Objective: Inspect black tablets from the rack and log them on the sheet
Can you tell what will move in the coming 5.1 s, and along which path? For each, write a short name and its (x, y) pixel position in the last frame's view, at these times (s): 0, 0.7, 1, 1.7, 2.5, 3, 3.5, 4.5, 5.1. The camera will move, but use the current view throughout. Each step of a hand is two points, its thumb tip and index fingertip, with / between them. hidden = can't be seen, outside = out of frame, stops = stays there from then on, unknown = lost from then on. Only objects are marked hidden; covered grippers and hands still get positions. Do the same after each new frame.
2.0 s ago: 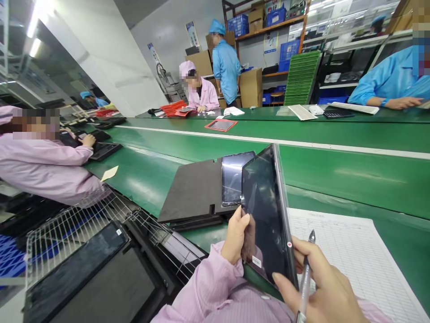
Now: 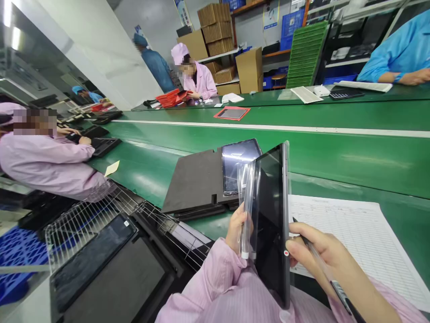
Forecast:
black tablet with peeling film: (267, 223) (267, 213) (265, 214) (258, 209) (257, 216) (197, 182) (194, 174) stops
clear pen: (326, 272) (318, 270) (321, 272) (355, 283) (329, 259) (340, 235) (375, 239) (332, 241) (327, 243)
left hand: (252, 211)/(257, 198) (250, 210)/(250, 205) (251, 211)/(251, 204) (232, 209)/(231, 195) (217, 208)/(230, 196) (183, 186)/(179, 180) (185, 177)/(182, 172) (294, 269)/(293, 251) (293, 265)/(293, 251)
right hand: (281, 240)/(270, 235) (275, 232)/(268, 231) (275, 233)/(267, 231) (286, 242)/(272, 235) (278, 238)/(277, 235) (296, 206)/(289, 200) (343, 215)/(333, 216) (292, 224)/(296, 233) (287, 224)/(294, 239)

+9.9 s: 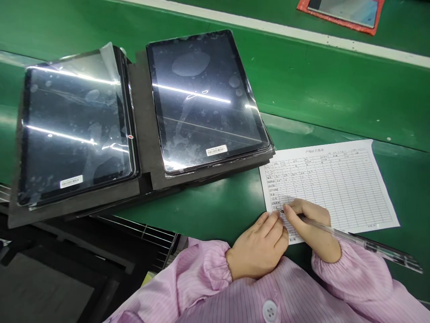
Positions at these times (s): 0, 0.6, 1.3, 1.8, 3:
clear pen: (352, 240) (352, 240) outside (420, 223) hidden
white paper log sheet: (327, 189) (327, 189) (328, 193) (330, 192) (299, 167)
left hand: (285, 245)/(286, 229) (284, 244)/(285, 228) (289, 245)/(285, 229) (301, 244)/(296, 230) (302, 248)/(293, 237)
right hand: (285, 203)/(291, 221) (286, 204)/(289, 220) (357, 199)/(369, 218) (341, 196)/(347, 211) unknown

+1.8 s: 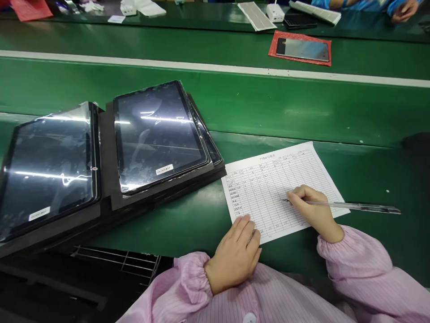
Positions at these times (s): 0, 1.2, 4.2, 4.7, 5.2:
clear pen: (343, 205) hidden hidden hidden (287, 176)
white paper log sheet: (282, 191) (265, 181) stops
black tablet with protective film: outside outside (95, 160) (117, 138) (118, 143)
black foam tray: (44, 296) (44, 296) (129, 165) (88, 166) (88, 166)
left hand: (260, 245)/(259, 233) (263, 249)/(259, 240) (53, 63)/(65, 80) (108, 211)/(94, 134) (105, 198)/(98, 171)

